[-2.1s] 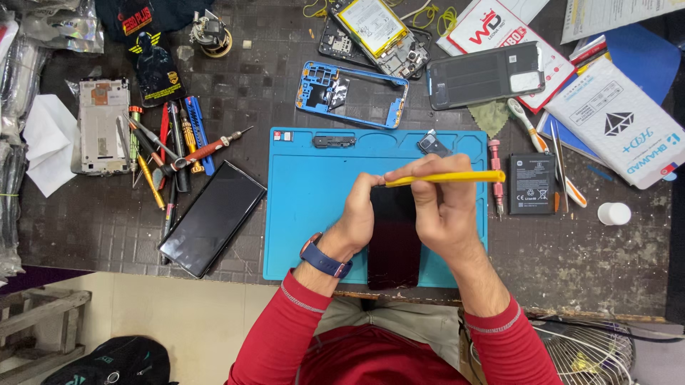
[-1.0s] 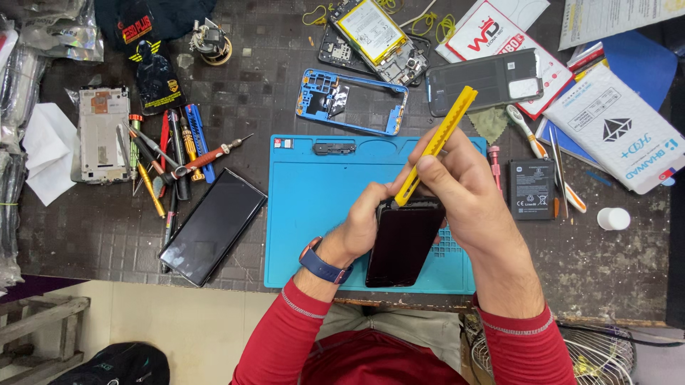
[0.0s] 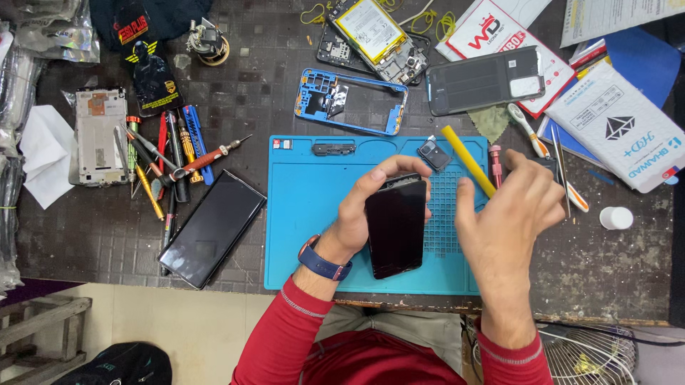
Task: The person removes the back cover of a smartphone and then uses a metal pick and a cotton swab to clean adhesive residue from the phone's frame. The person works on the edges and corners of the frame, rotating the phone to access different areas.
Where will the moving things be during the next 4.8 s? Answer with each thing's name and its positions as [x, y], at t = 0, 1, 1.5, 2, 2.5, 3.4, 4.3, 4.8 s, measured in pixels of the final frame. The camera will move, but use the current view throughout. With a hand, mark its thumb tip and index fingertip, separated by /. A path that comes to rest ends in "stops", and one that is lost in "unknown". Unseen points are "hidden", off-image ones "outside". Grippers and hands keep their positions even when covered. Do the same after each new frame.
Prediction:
silver and black phone frame: [396, 225] [394, 214] [394, 214] [389, 207] [381, 200] [379, 200] [380, 198] [371, 194]
phone display panel with ribbon cable: [397, 230] [427, 242] [448, 258] [473, 275] [472, 268] [487, 269] [497, 285] [507, 298]
left hand: [380, 169]/[424, 175] [361, 166]/[402, 160] [341, 169]/[399, 159] [348, 180]/[386, 148] [347, 178]/[376, 143] [324, 150]/[367, 144] [315, 166]/[349, 145] [309, 167]/[340, 144]
right hand: [466, 183]/[511, 158] [394, 262]/[456, 218] [397, 269]/[468, 235] [420, 273]/[478, 235] [430, 274]/[485, 231] [461, 286]/[499, 229] [454, 289]/[513, 252] [461, 290]/[528, 269]

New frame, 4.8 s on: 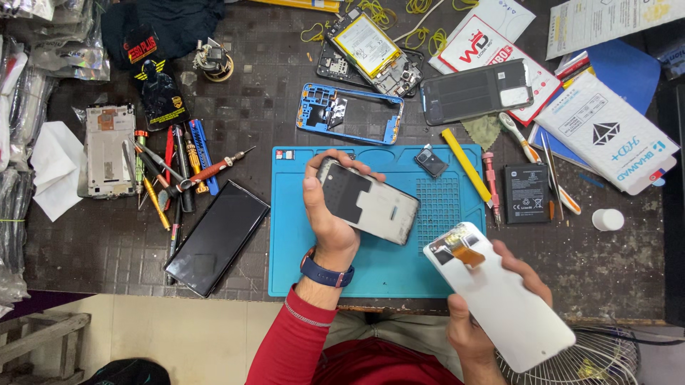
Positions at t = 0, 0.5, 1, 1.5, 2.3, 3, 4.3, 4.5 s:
silver and black phone frame: [367, 202] [367, 213] [377, 218] stops
phone display panel with ribbon cable: [499, 296] [533, 297] [569, 233] [544, 40] [507, 35] stops
left hand: [308, 178]/[337, 156] [296, 170]/[352, 153] [309, 164]/[375, 157] [316, 163]/[380, 158] [306, 159]/[372, 154] stops
right hand: [457, 293]/[521, 271] [532, 313]/[555, 256] [632, 248]/[574, 190] [590, 35]/[534, 30] [435, 259]/[427, 236] [416, 274]/[418, 266] [424, 269]/[415, 265] [401, 279]/[401, 266]

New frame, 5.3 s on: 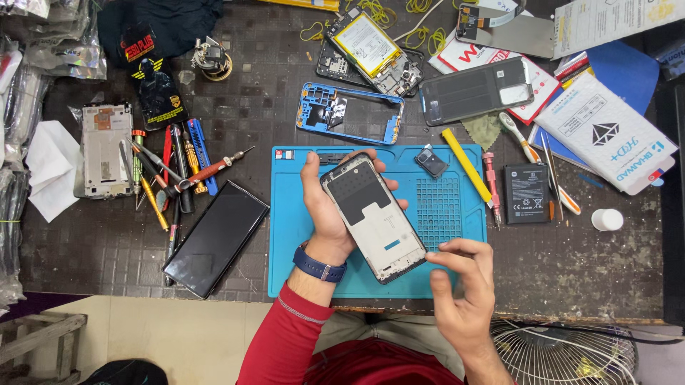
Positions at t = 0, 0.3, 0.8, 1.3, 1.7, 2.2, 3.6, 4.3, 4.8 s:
silver and black phone frame: [374, 217] [375, 217] [377, 220] [375, 220] [375, 219] [376, 219] [407, 222] [415, 214] [393, 228]
metal tweezers: [553, 176] [553, 176] [553, 176] [553, 176] [553, 176] [553, 176] [553, 176] [562, 174] [562, 159]
left hand: [308, 155]/[373, 153] [311, 155]/[376, 153] [308, 156]/[380, 154] [294, 159]/[378, 152] [298, 157]/[378, 153] [297, 157]/[377, 153] [400, 218]/[414, 191] [416, 210]/[423, 199] [398, 215]/[396, 213]
right hand: [432, 268]/[432, 257] [416, 273]/[421, 262] [447, 267]/[442, 266] [461, 264]/[446, 271] [463, 271]/[444, 268] [413, 279]/[416, 269] [450, 259]/[462, 236] [560, 197]/[581, 192] [558, 155]/[569, 153]

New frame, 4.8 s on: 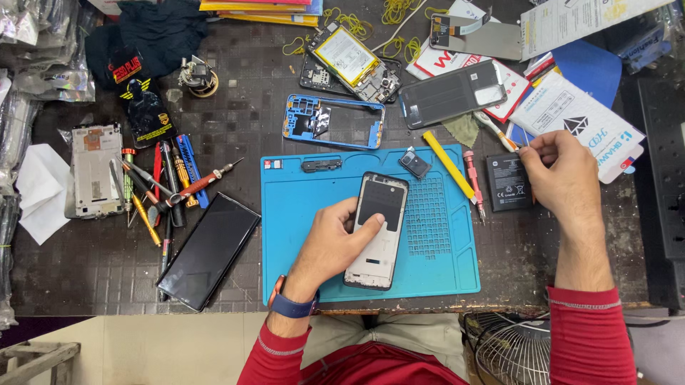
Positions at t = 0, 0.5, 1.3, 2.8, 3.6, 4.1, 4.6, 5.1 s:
silver and black phone frame: [377, 230] [364, 234] [360, 231] stops
metal tweezers: [530, 155] [515, 189] [449, 302] [415, 320] [404, 303] [408, 308] [401, 287] [400, 272]
left hand: [381, 217]/[379, 215] [364, 222]/[357, 213] [358, 219]/[353, 211] [358, 218]/[353, 209] [360, 218]/[353, 212] [358, 216]/[352, 208] [357, 217]/[352, 208] [358, 218]/[352, 214]
right hand: [526, 152]/[536, 150] [546, 199]/[552, 196] [422, 280]/[432, 274] [395, 295]/[401, 289] [394, 288]/[394, 285] [396, 284]/[397, 281] [393, 269]/[390, 265] [389, 256]/[389, 251]

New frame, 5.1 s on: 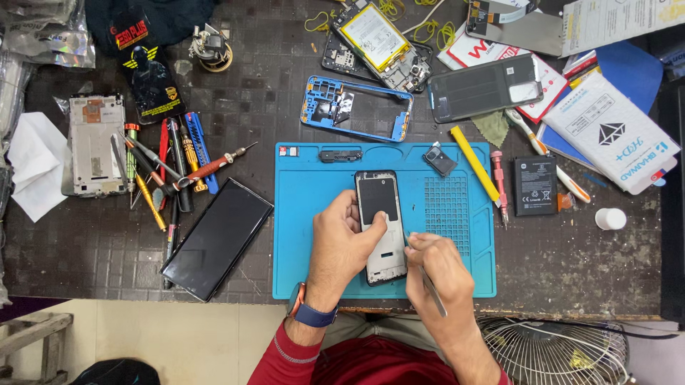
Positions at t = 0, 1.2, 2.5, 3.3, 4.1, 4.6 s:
metal tweezers: [426, 277] [427, 263] [422, 238] [429, 204] [470, 186] [483, 235]
left hand: [381, 215]/[374, 210] [381, 224]/[376, 216] [380, 223]/[375, 216] [383, 223]/[381, 218] [382, 212]/[379, 198] [399, 242]/[404, 240]
right hand: [411, 257]/[414, 253] [407, 240]/[412, 240] [406, 217]/[408, 212] [404, 192]/[412, 192] [423, 183]/[438, 173] [454, 234]/[451, 228]

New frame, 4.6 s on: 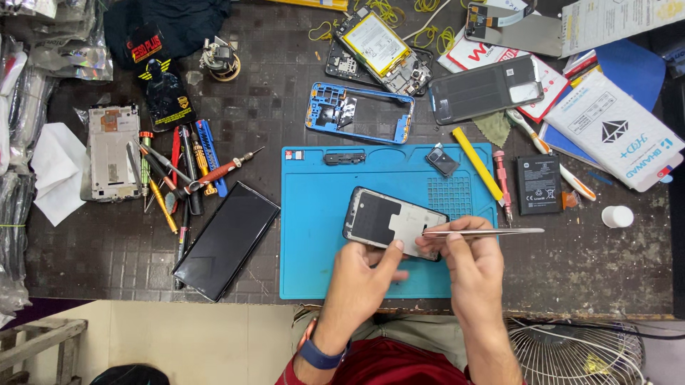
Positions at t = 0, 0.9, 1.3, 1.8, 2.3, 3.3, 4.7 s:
silver and black phone frame: [395, 224] [393, 227] [393, 227] [391, 235] [392, 239] [381, 233] [379, 235]
metal tweezers: [484, 232] [474, 244] [490, 239] [491, 243] [499, 244] [460, 307] [439, 324]
left hand: [401, 240]/[406, 239] [416, 258]/[410, 254] [254, 204]/[277, 195] [392, 254]/[390, 212] [392, 234]/[376, 231] [380, 211]/[377, 206] [379, 216]/[376, 209]
right hand: [455, 232]/[452, 226] [438, 251]/[445, 243] [462, 244]/[465, 238] [466, 246]/[467, 240] [481, 247]/[480, 234] [435, 285]/[451, 282] [418, 293]/[428, 293]

